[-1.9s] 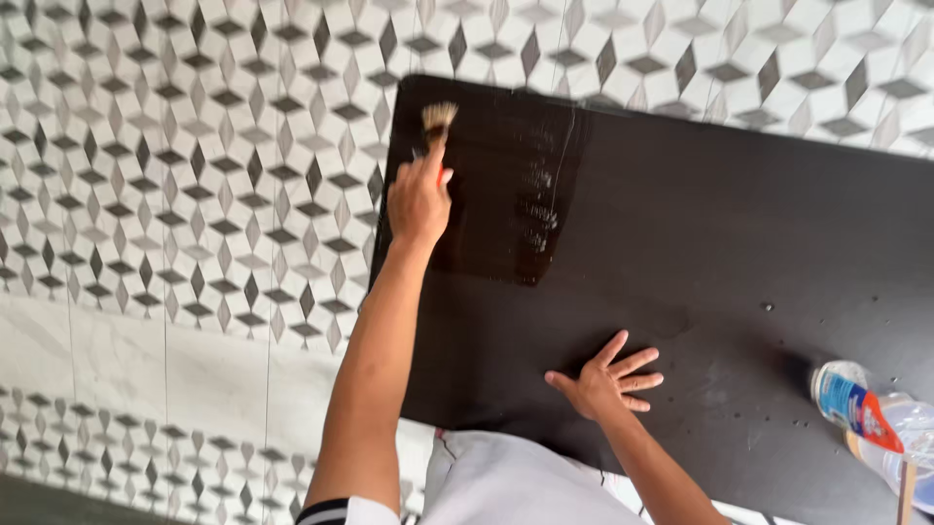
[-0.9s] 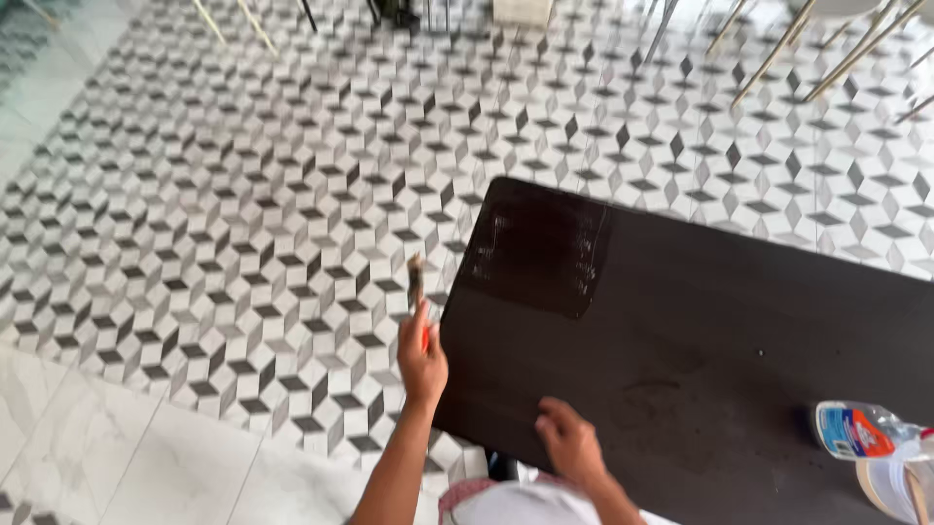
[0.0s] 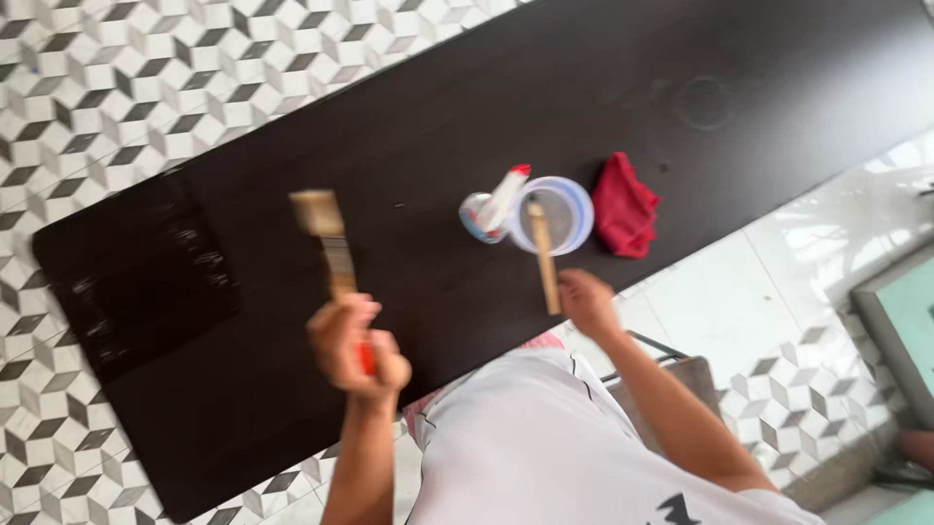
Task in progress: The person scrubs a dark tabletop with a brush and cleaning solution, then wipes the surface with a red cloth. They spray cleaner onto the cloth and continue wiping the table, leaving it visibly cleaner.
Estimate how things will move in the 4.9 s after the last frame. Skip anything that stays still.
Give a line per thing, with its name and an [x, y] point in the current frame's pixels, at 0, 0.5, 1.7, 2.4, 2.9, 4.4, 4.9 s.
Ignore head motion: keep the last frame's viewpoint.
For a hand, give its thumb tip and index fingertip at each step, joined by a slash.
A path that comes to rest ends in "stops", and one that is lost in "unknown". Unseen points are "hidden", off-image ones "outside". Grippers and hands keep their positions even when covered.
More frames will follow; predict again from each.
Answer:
paintbrush with orange-red handle tip: [341, 277] [562, 256] [537, 225] stops
red cloth: [625, 206] [625, 206] [582, 194] [700, 138] [411, 408] [338, 429] [302, 504]
left hand: [374, 327]/[358, 302] [568, 280]/[560, 265] [479, 287]/[471, 277] [447, 330]/[439, 316] [377, 413]/[377, 353] [388, 382]/[330, 374] [353, 429]/[277, 426]
right hand: [558, 282]/[557, 271] [606, 223]/[606, 205] [556, 242]/[563, 176] [707, 128]/[723, 74] [528, 325]/[484, 248] [401, 342]/[388, 346] [386, 372]/[379, 375]

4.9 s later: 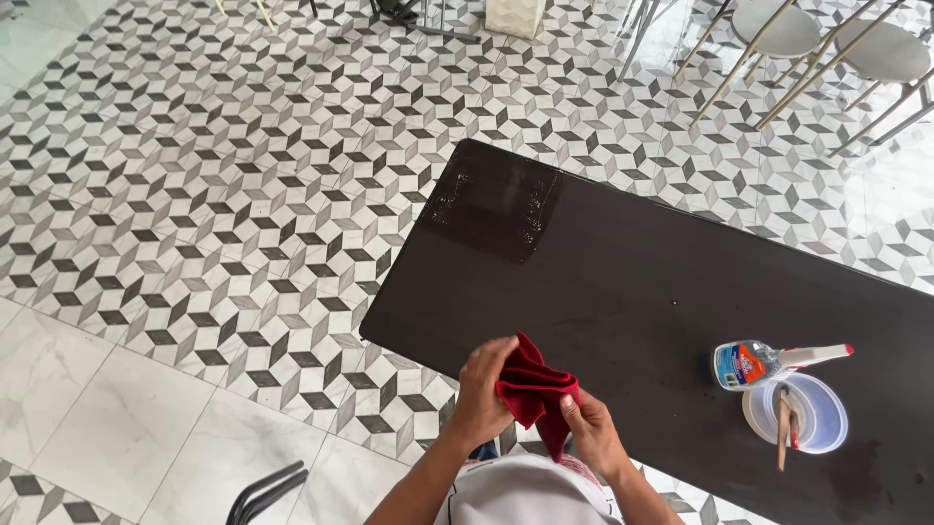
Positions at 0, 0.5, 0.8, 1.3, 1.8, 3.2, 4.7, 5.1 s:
red cloth: [536, 389] [542, 389] [538, 391] [560, 434] [602, 431] [581, 355] [574, 374] [585, 372]
left hand: [534, 398]/[512, 342] [546, 416]/[533, 372] [537, 395]/[536, 387] [547, 438]/[554, 441] [587, 434]/[607, 434] [511, 382]/[514, 374] [487, 350]/[496, 360] [497, 354]/[501, 362]
right hand: [565, 395]/[547, 393] [565, 387]/[551, 379] [548, 409]/[543, 376] [577, 442]/[559, 406] [667, 427]/[649, 406] [646, 425]/[634, 404] [635, 434]/[642, 436] [662, 423]/[660, 427]

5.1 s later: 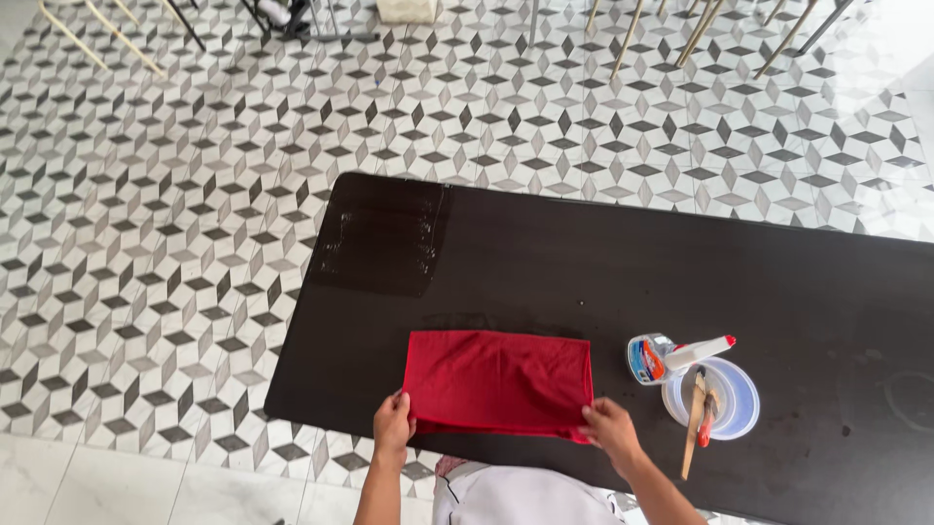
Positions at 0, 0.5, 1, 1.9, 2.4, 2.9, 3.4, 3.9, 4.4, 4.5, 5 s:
red cloth: [498, 384] [503, 398] [503, 399] [491, 395] [490, 397] [497, 405] [496, 394] [487, 393] [484, 417] [480, 435] [492, 349]
left hand: [404, 394]/[412, 399] [402, 345]/[404, 348] [415, 420]/[418, 419] [418, 417]/[414, 421] [416, 429]/[415, 442] [407, 431]/[408, 444] [409, 425]/[409, 430] [407, 422]/[409, 426] [359, 421]/[363, 434] [356, 415]/[361, 425] [400, 394]/[396, 399]
right hand: [584, 412]/[584, 415] [607, 338]/[607, 335] [603, 416]/[601, 411] [573, 430]/[574, 427] [575, 430]/[574, 436] [582, 437]/[585, 439] [567, 437]/[572, 435] [573, 427]/[573, 428] [607, 394]/[601, 401] [606, 383]/[606, 395] [598, 384]/[599, 390]

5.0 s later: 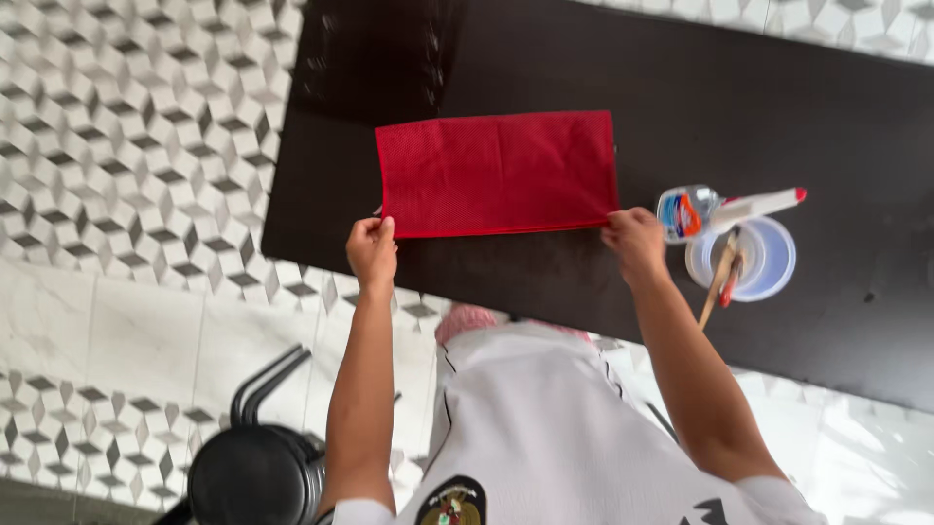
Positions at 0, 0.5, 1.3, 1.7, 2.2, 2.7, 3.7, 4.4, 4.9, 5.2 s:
red cloth: [498, 174] [500, 208] [504, 200] [508, 192] [521, 195] [531, 178] [545, 234] [539, 263] stops
left hand: [393, 221]/[389, 226] [395, 247]/[396, 245] [406, 188]/[402, 190] [505, 184]/[504, 159] [514, 181]/[511, 181] [508, 162]/[496, 156] [525, 299]/[524, 273] [511, 305]/[509, 291] [511, 317]/[518, 303] [514, 300]/[522, 288]
right hand: [615, 216]/[615, 223] [605, 246]/[606, 242] [605, 172]/[607, 174] [532, 226]/[531, 232] [520, 224]/[521, 231] [567, 183]/[578, 181] [558, 286]/[569, 273] [557, 311]/[565, 288] [559, 323]/[550, 303] [556, 321]/[552, 295]

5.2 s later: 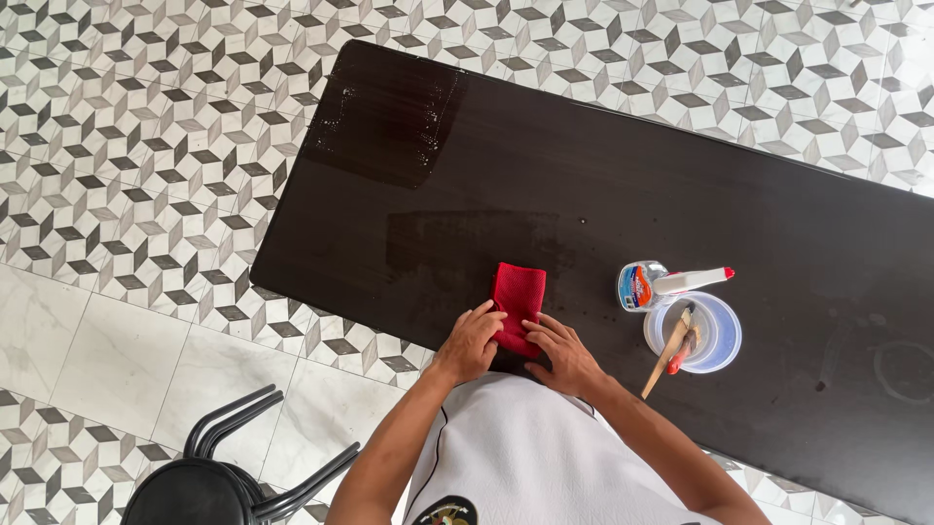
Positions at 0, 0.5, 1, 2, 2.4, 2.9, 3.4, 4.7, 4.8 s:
red cloth: [518, 306] [520, 304] [525, 316] [524, 319] [508, 329] [476, 333] [400, 263] [314, 100] [317, 107]
left hand: [491, 339]/[500, 328] [499, 324]/[500, 309] [504, 302]/[502, 290] [518, 314]/[504, 297] [501, 328]/[499, 316] [480, 350]/[483, 321] [399, 265]/[405, 257] [331, 110]/[301, 85] [333, 113]/[300, 86]
right hand: [530, 364]/[528, 338] [546, 342]/[540, 319] [539, 319]/[545, 300] [537, 308]/[537, 290] [517, 316]/[508, 301] [486, 320]/[465, 293] [426, 230]/[420, 200] [528, 140]/[564, 128] [529, 143]/[566, 131]

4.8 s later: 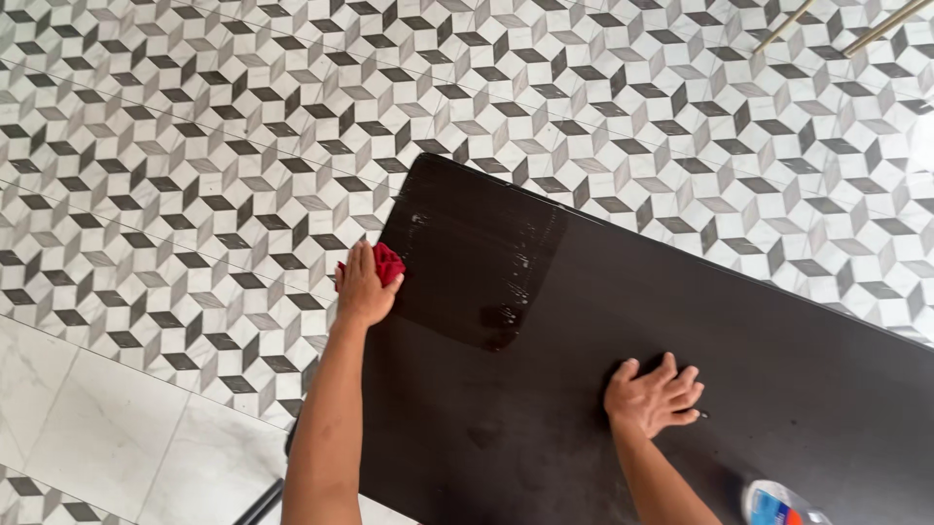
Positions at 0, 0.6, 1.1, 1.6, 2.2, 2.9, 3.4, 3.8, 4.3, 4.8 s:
red cloth: [381, 265] [400, 274] [460, 301] [468, 299] [493, 295] [534, 221] [513, 181] [439, 156] [425, 190] [517, 235]
left hand: [399, 274]/[362, 237] [431, 284]/[397, 246] [501, 318]/[459, 273] [510, 314]/[467, 268] [542, 302]/[484, 265] [574, 226]/[536, 195] [550, 186]/[517, 156] [469, 158]/[438, 132] [452, 211]/[428, 170] [550, 260]/[534, 212]

